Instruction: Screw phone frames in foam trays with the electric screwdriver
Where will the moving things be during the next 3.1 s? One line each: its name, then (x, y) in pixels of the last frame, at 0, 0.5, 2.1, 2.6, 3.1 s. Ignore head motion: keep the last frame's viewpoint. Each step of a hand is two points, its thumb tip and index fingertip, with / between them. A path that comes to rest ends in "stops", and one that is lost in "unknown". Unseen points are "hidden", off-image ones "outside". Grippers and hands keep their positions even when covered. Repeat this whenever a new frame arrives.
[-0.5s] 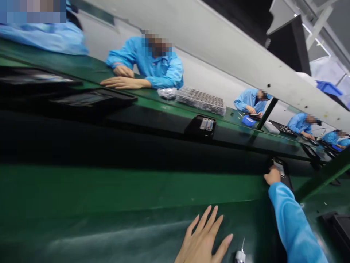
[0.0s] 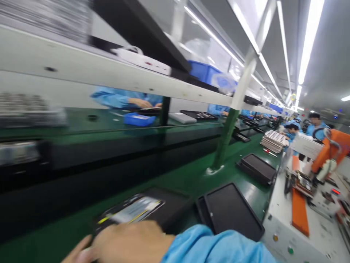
phone frame with white battery and yellow tab: hidden (218, 207) hidden hidden (217, 238)

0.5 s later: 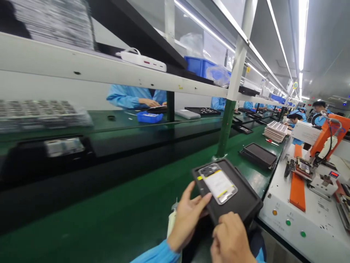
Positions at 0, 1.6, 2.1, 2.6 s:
phone frame with white battery and yellow tab: (218, 183) hidden hidden (219, 206)
right hand: (217, 243)/(213, 243) outside unknown

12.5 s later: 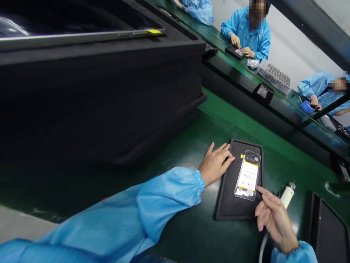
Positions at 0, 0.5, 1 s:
right hand: (264, 195)/(257, 189) (254, 183)/(250, 182) (249, 175)/(252, 182)

